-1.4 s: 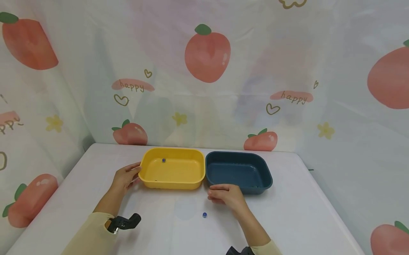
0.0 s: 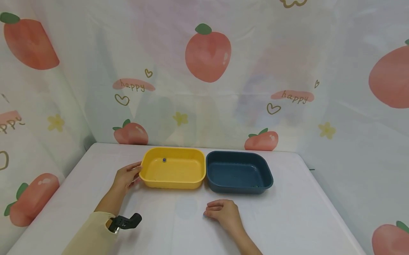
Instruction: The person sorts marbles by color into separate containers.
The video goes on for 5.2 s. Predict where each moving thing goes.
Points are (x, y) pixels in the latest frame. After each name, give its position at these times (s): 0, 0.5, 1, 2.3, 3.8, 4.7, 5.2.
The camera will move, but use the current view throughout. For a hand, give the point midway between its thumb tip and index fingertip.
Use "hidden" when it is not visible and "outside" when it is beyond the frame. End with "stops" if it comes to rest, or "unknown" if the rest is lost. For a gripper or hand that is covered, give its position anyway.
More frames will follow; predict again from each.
small blue marble: (205, 214) (205, 214) (205, 213) hidden hidden hidden (185, 181)
right hand: (212, 209) (212, 212) (213, 211) (214, 200) (214, 170) stops

